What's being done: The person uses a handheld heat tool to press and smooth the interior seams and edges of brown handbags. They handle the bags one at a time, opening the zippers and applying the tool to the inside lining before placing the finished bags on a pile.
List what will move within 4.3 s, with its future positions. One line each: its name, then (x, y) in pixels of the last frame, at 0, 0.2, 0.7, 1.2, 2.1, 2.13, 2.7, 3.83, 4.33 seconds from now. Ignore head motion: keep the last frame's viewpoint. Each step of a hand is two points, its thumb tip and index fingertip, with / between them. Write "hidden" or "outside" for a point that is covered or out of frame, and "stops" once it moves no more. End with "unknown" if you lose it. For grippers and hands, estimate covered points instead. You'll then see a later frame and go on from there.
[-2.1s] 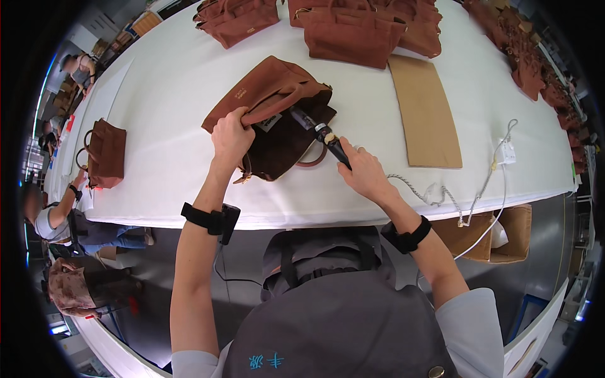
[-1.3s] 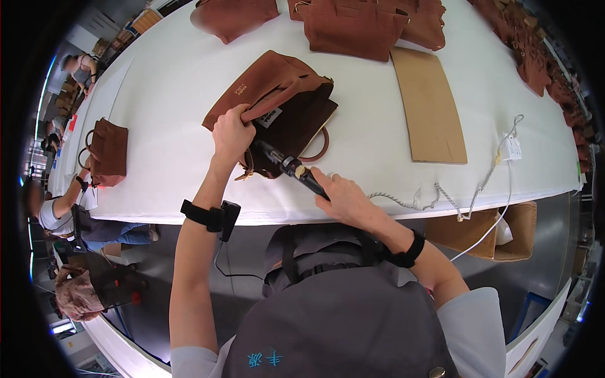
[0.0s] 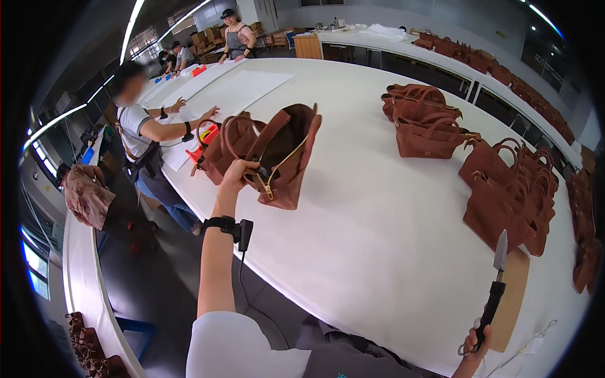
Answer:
black-handled heat tool: (495, 291) (485, 289) (488, 285) (483, 304) (515, 310) stops
brown handbag: (285, 156) (252, 161) stops
brown handbag: (428, 138) (428, 138) (428, 138) (432, 139) (432, 217) (433, 220) (441, 265) (434, 263) (436, 257)
left hand: (256, 164)/(258, 163) (225, 162)/(220, 166) (336, 115)/(339, 107) (432, 103)/(427, 110) (407, 232)/(418, 230) (410, 234)/(418, 232) (435, 280)/(442, 260) (418, 274)/(434, 258) (419, 252)/(432, 239)
right hand: (490, 324)/(488, 310) (481, 324)/(480, 312) (479, 318)/(477, 304) (470, 338)/(469, 327) (507, 322)/(505, 321) (505, 322)/(503, 321) (446, 278)/(448, 273) (418, 270)/(414, 266) (414, 316)/(410, 307)

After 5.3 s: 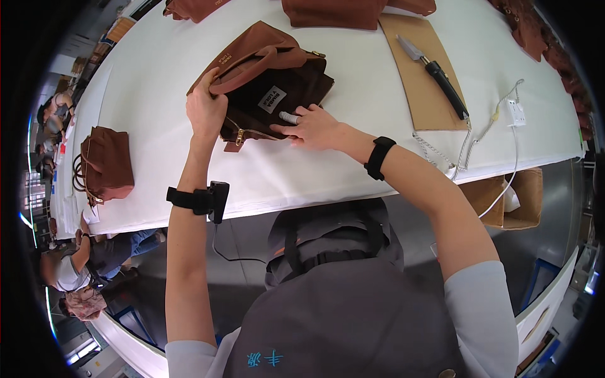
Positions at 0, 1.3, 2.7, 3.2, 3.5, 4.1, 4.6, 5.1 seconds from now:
brown handbag: (263, 83) (260, 82) (273, 96) (279, 94) (279, 94) (279, 88) (256, 90) (255, 86)
left hand: (213, 90)/(217, 68) (225, 91)/(225, 69) (243, 100)/(241, 87) (249, 98)/(246, 86) (244, 96)/(243, 83) (234, 90)/(237, 76) (219, 101)/(224, 82) (224, 99)/(225, 79)
right hand: (291, 139)/(273, 129) (288, 135)/(266, 122) (327, 104)/(333, 106) (304, 156)/(293, 140) (303, 162)/(298, 144) (266, 101)/(258, 89) (243, 90)/(238, 71) (266, 159)/(261, 142)

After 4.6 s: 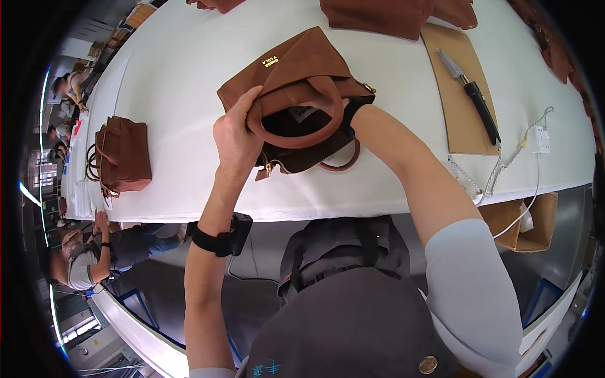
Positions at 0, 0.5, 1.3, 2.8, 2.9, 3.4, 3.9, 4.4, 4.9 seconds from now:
black-handled heat tool: (474, 94) (474, 94) (474, 94) (474, 94) (474, 94) (474, 94) (474, 93) (468, 121) (388, 133)
left hand: (253, 107)/(260, 86) (257, 103)/(259, 82) (256, 107)/(259, 87) (266, 106)/(269, 84) stops
right hand: (277, 93)/(272, 72) (296, 168)/(292, 151) (317, 143)/(319, 136) (347, 119)/(329, 101) (332, 143)/(306, 131) (341, 138)/(323, 119) (456, 102)/(461, 87) (470, 134)/(470, 135) (405, 168)/(405, 140)

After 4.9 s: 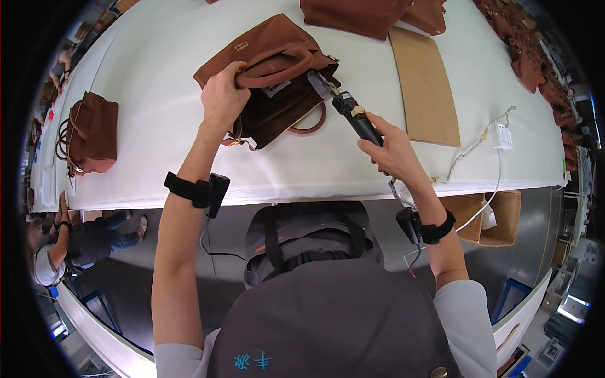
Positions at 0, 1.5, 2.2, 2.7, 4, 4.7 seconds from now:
black-handled heat tool: (350, 110) (289, 149) (292, 149) (284, 153) (449, 113) (432, 90)
brown handbag: (268, 79) hidden (269, 78) (270, 78) (134, 87) (107, 128)
right hand: (365, 145)/(365, 121) (315, 176)/(312, 145) (319, 176)/(311, 145) (314, 177)/(309, 149) (459, 145)/(453, 137) (440, 118)/(435, 116)

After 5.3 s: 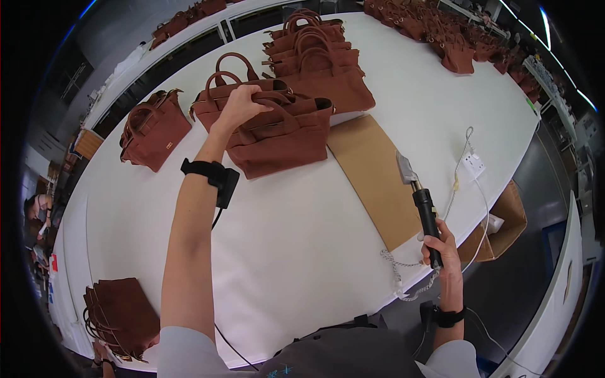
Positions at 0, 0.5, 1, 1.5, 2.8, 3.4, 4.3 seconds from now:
black-handled heat tool: (423, 205) (385, 169) (385, 173) (385, 173) (385, 173) (385, 173) (398, 214)
brown handbag: (279, 134) (264, 235) (264, 229) (262, 233) (272, 240) (277, 241) (271, 244)
left hand: (263, 107)/(255, 98) (297, 265)/(284, 256) (276, 266)/(274, 245) (245, 254)/(245, 238) (248, 267)/(246, 251) (248, 266)/(247, 248) (238, 264)/(231, 243)
right hand: (423, 234)/(425, 218) (394, 189)/(395, 173) (290, 262)/(278, 249) (300, 258)/(283, 252) (294, 258)/(287, 243) (286, 288)/(277, 267) (413, 249)/(408, 236)

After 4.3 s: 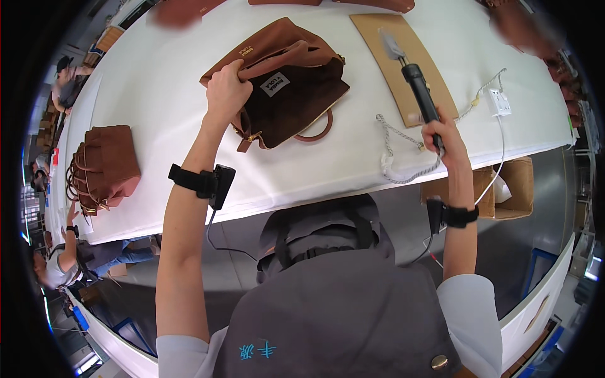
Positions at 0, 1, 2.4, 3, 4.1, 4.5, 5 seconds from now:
black-handled heat tool: (416, 83) (336, 104) (295, 143) (304, 143) (418, 69) (419, 75) (418, 60)
brown handbag: (279, 83) (276, 82) (276, 84) (275, 82) (123, 139) stops
brown handbag: (284, 2) (284, 2) (284, 2) (284, 2) (284, 2) outside (277, 26)
left hand: (239, 80)/(240, 62) (244, 87)/(252, 71) (244, 89)/(252, 73) (247, 86)/(251, 73) (97, 106)/(98, 107) outside (262, 42)/(257, 18)
right hand: (424, 122)/(421, 111) (352, 138)/(354, 105) (324, 173)/(320, 139) (338, 168)/(330, 135) (420, 96)/(424, 99) (424, 96)/(432, 93) (301, 52)/(294, 27)

